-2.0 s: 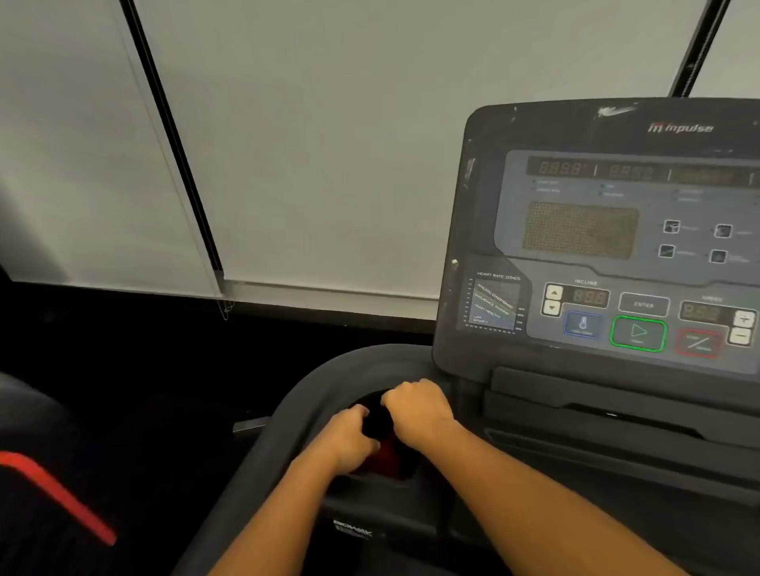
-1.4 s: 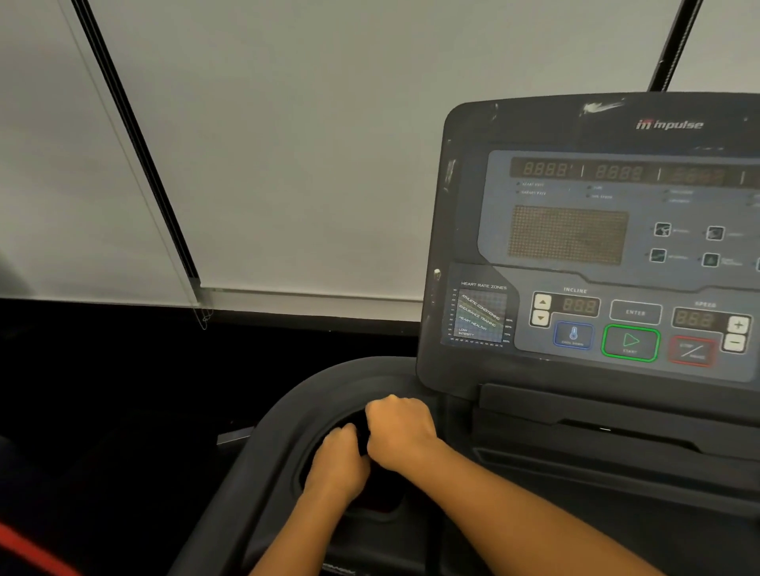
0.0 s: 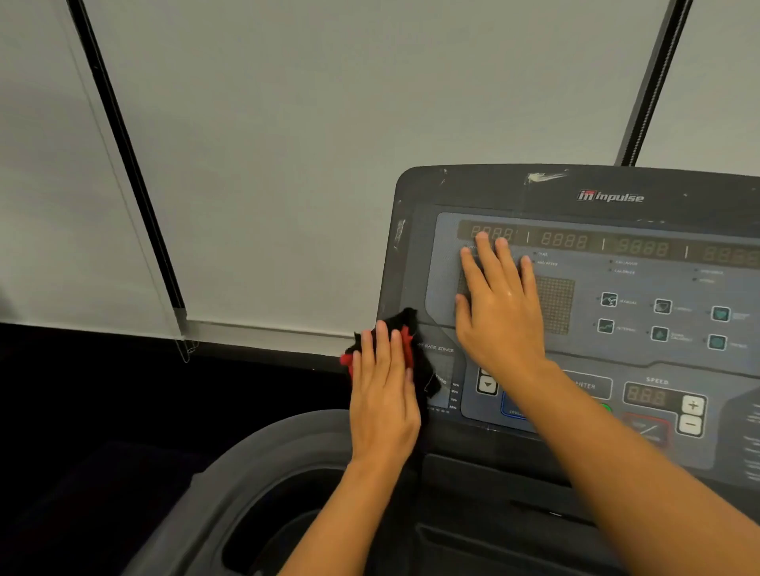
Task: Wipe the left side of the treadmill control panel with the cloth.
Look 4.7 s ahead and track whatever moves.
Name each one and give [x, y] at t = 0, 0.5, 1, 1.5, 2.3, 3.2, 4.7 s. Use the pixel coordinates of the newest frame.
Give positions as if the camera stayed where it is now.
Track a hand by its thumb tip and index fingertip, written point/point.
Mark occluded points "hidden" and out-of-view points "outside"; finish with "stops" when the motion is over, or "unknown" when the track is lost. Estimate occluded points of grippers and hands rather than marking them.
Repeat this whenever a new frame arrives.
red and black cloth: [393, 355] [391, 310] [401, 247] [402, 233] [421, 209] [488, 207] [556, 207]
left hand: [404, 371]/[388, 330] [406, 319]/[388, 280] [415, 252]/[396, 214] [417, 238]/[402, 199] [434, 219]/[427, 173] [499, 223]/[498, 176] [442, 180]/[450, 145]
right hand: [464, 295]/[471, 250] [460, 296]/[471, 246] [467, 275]/[484, 225] [466, 249]/[487, 201] [485, 246]/[555, 188] [536, 252]/[599, 179] [527, 231]/[537, 194]

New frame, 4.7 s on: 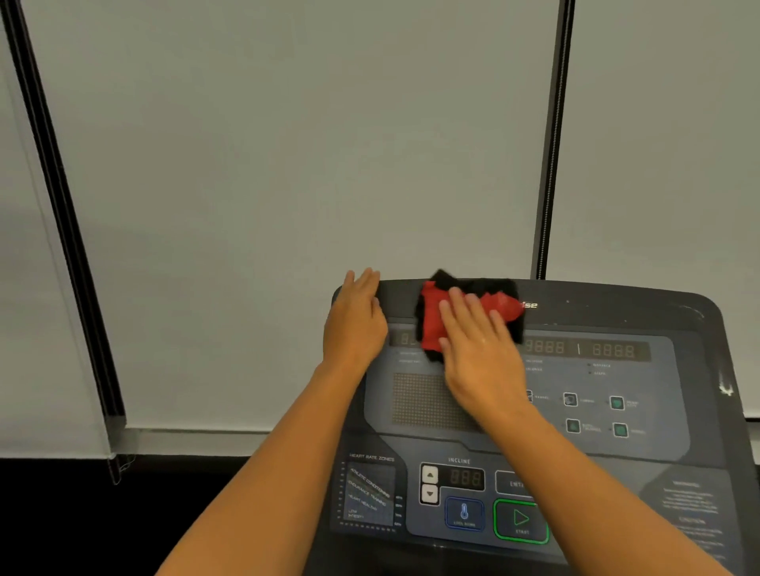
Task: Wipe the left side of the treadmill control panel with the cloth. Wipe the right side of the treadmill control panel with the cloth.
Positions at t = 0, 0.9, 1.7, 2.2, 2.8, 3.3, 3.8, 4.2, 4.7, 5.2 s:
red and black cloth: [468, 315] [430, 340] [536, 353] [640, 351] [570, 333] [620, 346] [595, 353] [620, 355] [494, 335] [635, 356]
left hand: [369, 296]/[374, 266] [352, 312]/[363, 279] [444, 311]/[436, 274] [493, 309]/[483, 276] [482, 315]/[471, 280] [479, 314]/[471, 280] [468, 315]/[467, 281] [456, 318]/[457, 286] [435, 320]/[428, 290] [443, 320]/[429, 290]
right hand: [447, 337]/[452, 303] [406, 346]/[412, 307] [513, 357]/[515, 317] [617, 347]/[620, 313] [548, 336]/[543, 302] [593, 345]/[585, 309] [558, 346]/[556, 323] [584, 350]/[580, 331] [470, 345]/[463, 324] [592, 349]/[585, 334]

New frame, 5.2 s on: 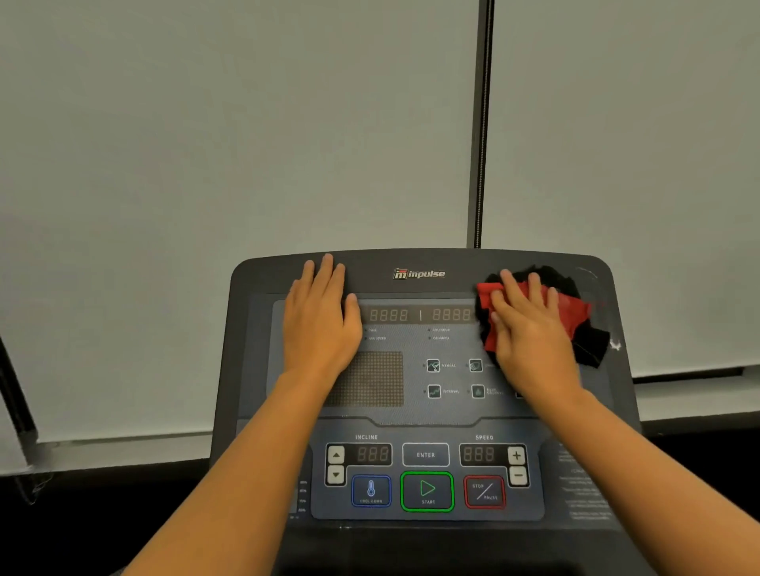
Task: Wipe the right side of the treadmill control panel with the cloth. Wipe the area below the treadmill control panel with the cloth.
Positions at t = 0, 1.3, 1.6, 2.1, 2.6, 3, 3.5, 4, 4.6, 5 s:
red and black cloth: [538, 318] [439, 281] [516, 284] [617, 351] [588, 298] [565, 287] [591, 342] [614, 377] [613, 470] [603, 495]
left hand: [350, 293]/[338, 262] [350, 289]/[335, 261] [431, 287]/[413, 253] [519, 302]/[504, 263] [479, 301]/[467, 263] [422, 306]/[417, 268] [472, 322]/[457, 284] [473, 324]/[458, 285] [469, 362]/[452, 323] [463, 422]/[450, 376]
right hand: [499, 315]/[495, 301] [413, 290]/[405, 259] [491, 286]/[487, 248] [585, 348]/[597, 302] [552, 289]/[564, 252] [532, 281]/[540, 246] [560, 340]/[565, 298] [579, 376]/[587, 330] [585, 485]/[579, 427] [573, 516]/[567, 454]

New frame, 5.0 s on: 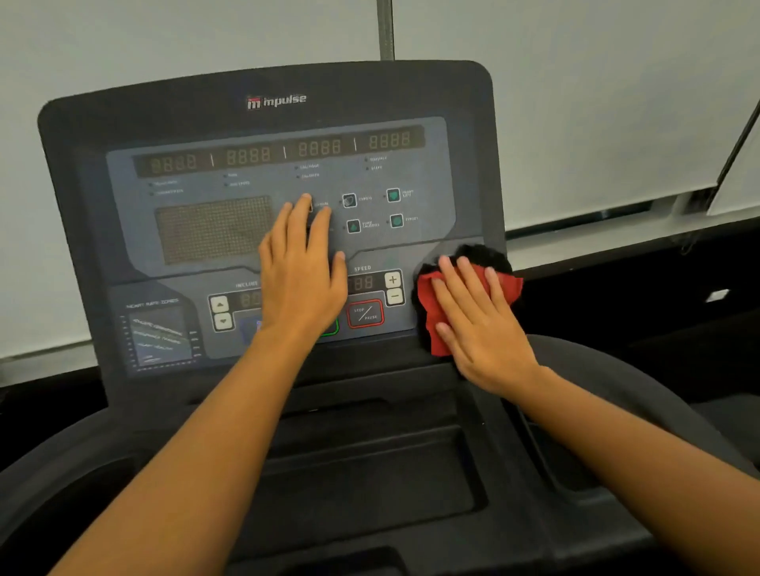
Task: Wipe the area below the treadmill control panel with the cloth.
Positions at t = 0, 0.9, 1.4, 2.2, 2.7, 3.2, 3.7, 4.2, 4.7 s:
red and black cloth: [465, 300] [433, 299] [285, 315] [301, 316] [171, 351] [183, 341] [328, 288] [436, 216] [169, 238]
left hand: [338, 256]/[322, 215] [165, 328]/[131, 289] [126, 328]/[111, 293] [87, 343]/[77, 302] [49, 326]/[77, 304] [47, 302]/[85, 283] [118, 284]/[90, 263] [183, 282]/[148, 247] [56, 286]/[56, 271]
right hand: [440, 321]/[439, 273] [397, 330]/[404, 273] [256, 351]/[247, 291] [284, 348]/[258, 298] [170, 395]/[121, 375] [172, 372]/[137, 349] [307, 304]/[293, 261] [407, 209]/[431, 166] [133, 257]/[129, 205]

